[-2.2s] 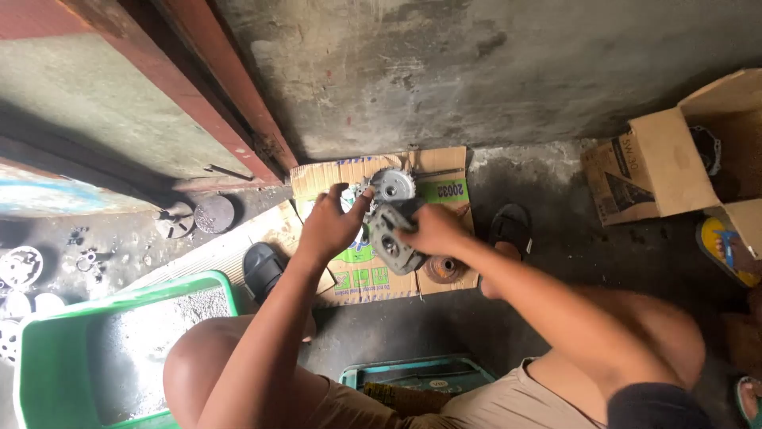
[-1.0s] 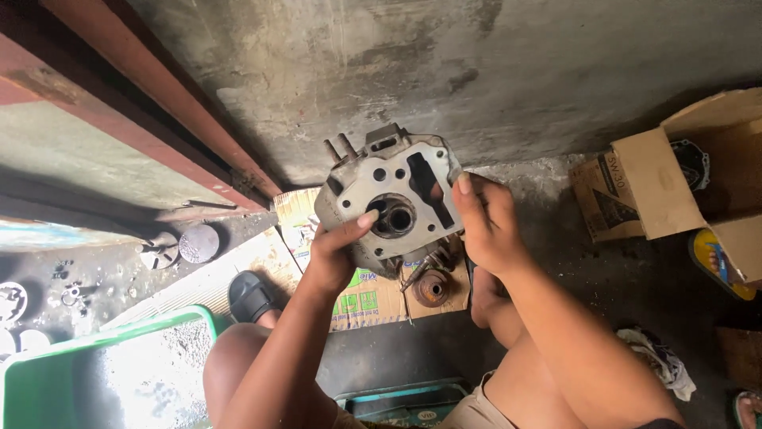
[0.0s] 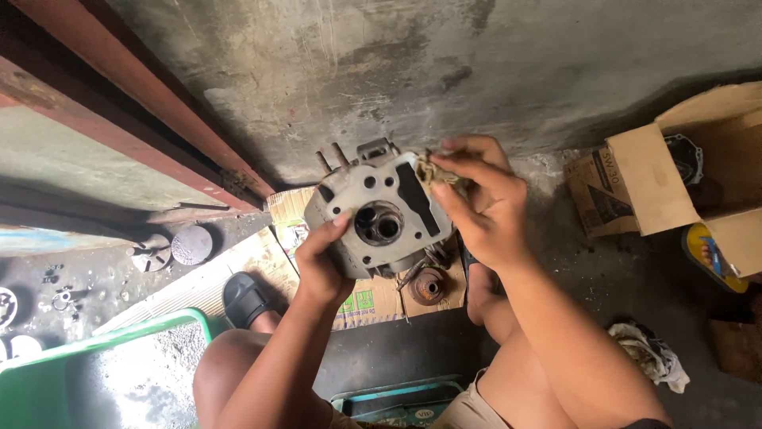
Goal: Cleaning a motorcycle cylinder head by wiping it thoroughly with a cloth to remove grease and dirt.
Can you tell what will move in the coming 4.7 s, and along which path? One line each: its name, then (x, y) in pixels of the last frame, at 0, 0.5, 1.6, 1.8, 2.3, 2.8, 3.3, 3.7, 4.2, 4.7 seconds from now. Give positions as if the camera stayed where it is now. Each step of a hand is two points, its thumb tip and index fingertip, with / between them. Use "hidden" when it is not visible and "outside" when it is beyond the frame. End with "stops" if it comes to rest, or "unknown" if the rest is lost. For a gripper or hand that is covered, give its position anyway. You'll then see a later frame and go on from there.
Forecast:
grey metal cylinder head: (379, 212) (373, 210) (388, 217) (397, 217) (381, 212) (366, 203) (374, 204) (344, 182) (358, 195) (378, 211)
small dirty beige cloth: (436, 174) (449, 186) (463, 182) (468, 171) (445, 174) (430, 165) (438, 166) (479, 154) (422, 165) (428, 159)
left hand: (344, 215)/(358, 187) (345, 222)/(316, 167) (385, 236)/(350, 168) (399, 237)/(352, 178) (380, 236)/(339, 181) (350, 212)/(340, 183) (360, 215)/(328, 170) (322, 199)/(325, 171) (349, 217)/(306, 159) (393, 242)/(338, 172)
right hand: (434, 183)/(431, 158) (439, 193)/(448, 177) (446, 177)/(447, 177) (456, 161)/(459, 172) (436, 163)/(443, 176) (423, 165)/(422, 170) (438, 165)/(427, 161) (474, 146)/(460, 145) (437, 174)/(418, 162) (448, 160)/(429, 135)

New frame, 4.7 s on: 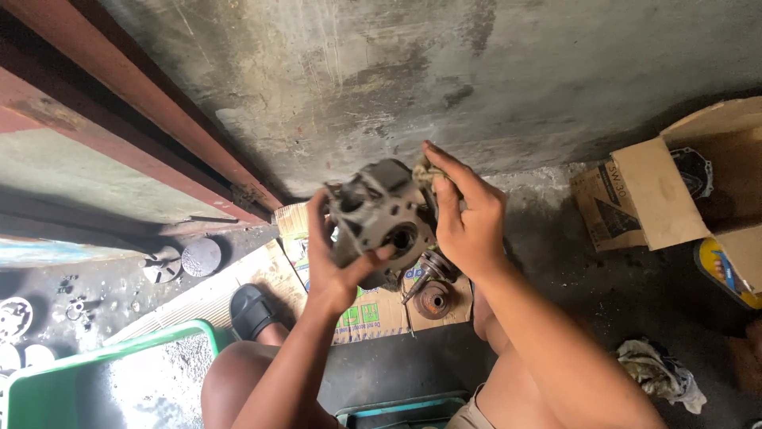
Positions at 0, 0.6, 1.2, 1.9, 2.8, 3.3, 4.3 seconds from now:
small dirty beige cloth: (427, 174) (421, 170) (405, 180) (411, 176) (416, 171) (397, 184) (409, 174)
left hand: (393, 255)/(340, 186) (388, 248)/(333, 191) (387, 247)/(333, 191) (380, 243)/(327, 192) (385, 244)/(336, 189) (384, 241)/(337, 189) (378, 237)/(337, 188)
right hand: (447, 175)/(428, 150) (427, 172)/(423, 157) (410, 185)/(405, 188) (419, 175)/(416, 179) (427, 174)/(418, 172) (406, 187)/(399, 188) (427, 177)/(416, 179)

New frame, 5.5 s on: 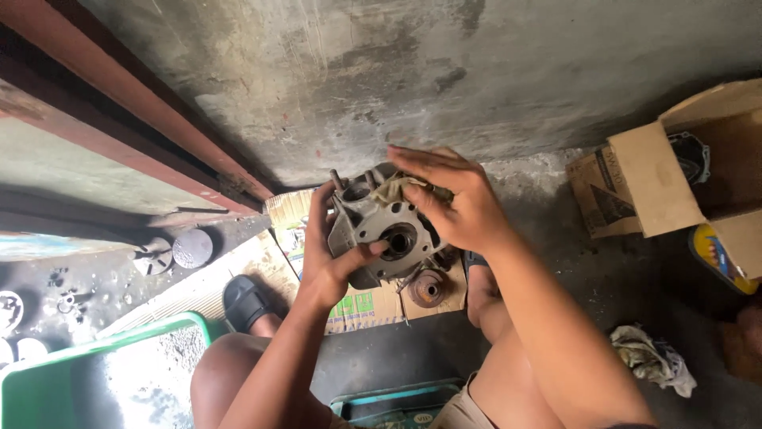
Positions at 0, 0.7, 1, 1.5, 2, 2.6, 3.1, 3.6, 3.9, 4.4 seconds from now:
grey metal cylinder head: (385, 225) (386, 222) (383, 205) (378, 218) (383, 219) (384, 209) (377, 203) (371, 202) (371, 195) (371, 203)
small dirty beige cloth: (402, 188) (390, 166) (359, 204) (357, 202) (370, 200) (372, 183) (394, 183) (371, 207) (355, 199) (378, 160)
left hand: (382, 248)/(347, 183) (376, 230)/(343, 185) (371, 224)/(338, 183) (377, 231)/(346, 183) (392, 233)/(353, 183) (378, 214)/(350, 179) (332, 197)/(342, 168) (324, 195)/(326, 175) (318, 196)/(320, 174) (321, 197)/(319, 171)
right hand: (407, 180)/(387, 154) (403, 162)/(400, 150) (359, 217)/(353, 212) (362, 211)/(362, 207) (374, 211)/(366, 197) (380, 202)/(370, 187) (400, 195)/(395, 188) (388, 209)/(379, 216) (366, 221)/(358, 211) (397, 185)/(384, 176)

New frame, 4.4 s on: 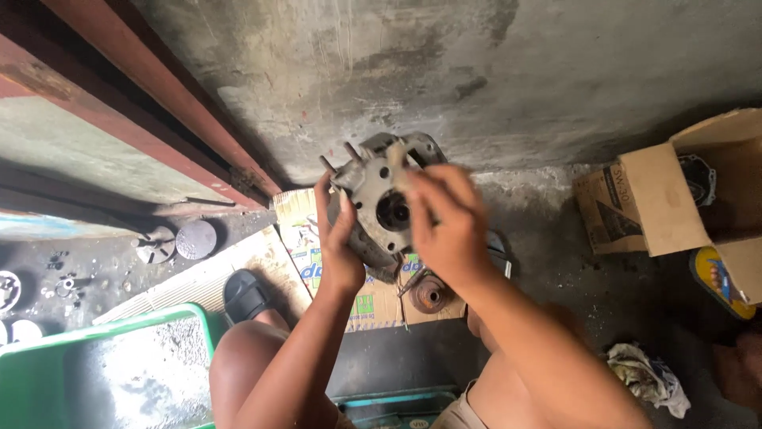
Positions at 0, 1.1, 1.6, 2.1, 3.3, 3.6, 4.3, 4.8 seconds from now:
grey metal cylinder head: (386, 203) (397, 199) (392, 209) (391, 208) (365, 174) (365, 180) (359, 179) (385, 209)
small dirty beige cloth: (398, 160) (367, 189) (408, 148) (413, 139) (344, 213) (381, 182) (362, 200) hidden
left hand: (337, 193)/(335, 168) (359, 195)/(349, 172) (359, 191)/(346, 165) (354, 195)/(343, 170) (304, 179)/(339, 161) (316, 160)/(325, 157) (313, 180)/(320, 164) (356, 190)/(344, 174)
right hand: (415, 186)/(404, 176) (375, 209)/(366, 213) (420, 159)/(409, 159) (407, 159)/(398, 142) (370, 245)/(342, 243) (401, 212)/(379, 211) (362, 242)/(346, 222) (391, 190)/(375, 162)

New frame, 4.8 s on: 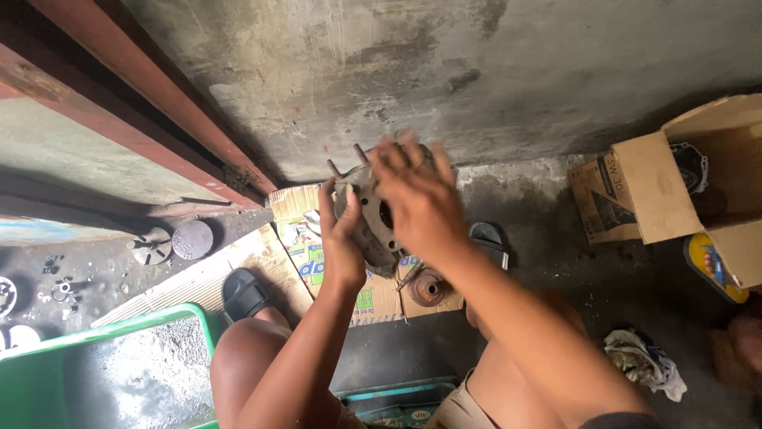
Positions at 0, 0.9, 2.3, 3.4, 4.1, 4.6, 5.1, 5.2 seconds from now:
grey metal cylinder head: (381, 206) (356, 179) (339, 168) (354, 176) (360, 181) (384, 201) (382, 200) (367, 189)
small dirty beige cloth: hidden hidden (378, 194) hidden (398, 175) (434, 157) (430, 156) (428, 164)
left hand: (352, 187)/(340, 173) (298, 160)/(335, 155) (278, 163)/(329, 156) (291, 162)/(335, 153) (309, 160)/(350, 160) (336, 183)/(335, 162) (328, 176)/(335, 167) (311, 165)/(345, 164)
right hand: (387, 186)/(370, 159) (419, 177)/(402, 158) (391, 211)/(380, 214) (387, 196)/(369, 179) (392, 184)/(392, 149) (429, 151)/(420, 134) (437, 155)/(421, 156) (434, 163)/(421, 165)

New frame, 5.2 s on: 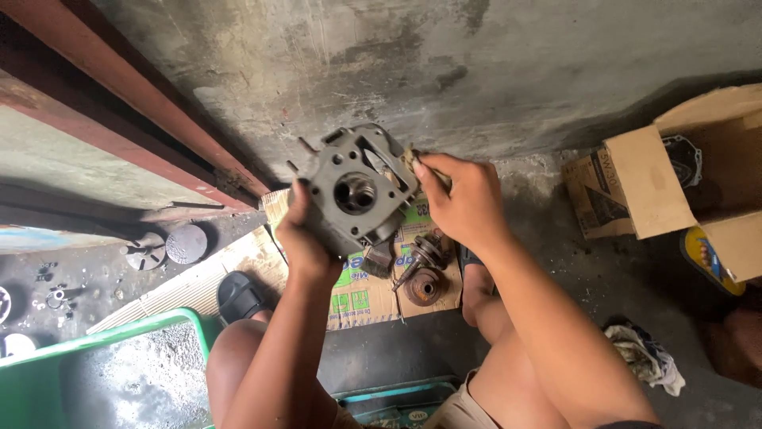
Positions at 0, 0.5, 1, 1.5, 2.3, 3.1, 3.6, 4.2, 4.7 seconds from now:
grey metal cylinder head: (356, 188) (337, 172) (345, 172) (348, 173) (339, 172) (342, 168) (339, 165) (335, 169) (341, 169)
small dirty beige cloth: (417, 162) (375, 174) (342, 226) (345, 222) (359, 217) (372, 198) (411, 167) (370, 192) (382, 199)
left hand: (297, 165)/(333, 164) (273, 159)/(318, 151) (292, 175)/(322, 158) (295, 168)/(332, 161) (285, 160)/(327, 165) (290, 162)/(334, 169) (274, 157)/(332, 157) (271, 161)/(316, 151) (282, 161)/(323, 154)
right hand: (422, 161)/(409, 164) (390, 188)/(378, 178) (358, 228)/(352, 237) (360, 224)/(355, 227) (364, 222)/(363, 225) (382, 203)/(372, 202) (416, 167)/(410, 165) (368, 208)/(364, 210) (380, 211)/(376, 217)

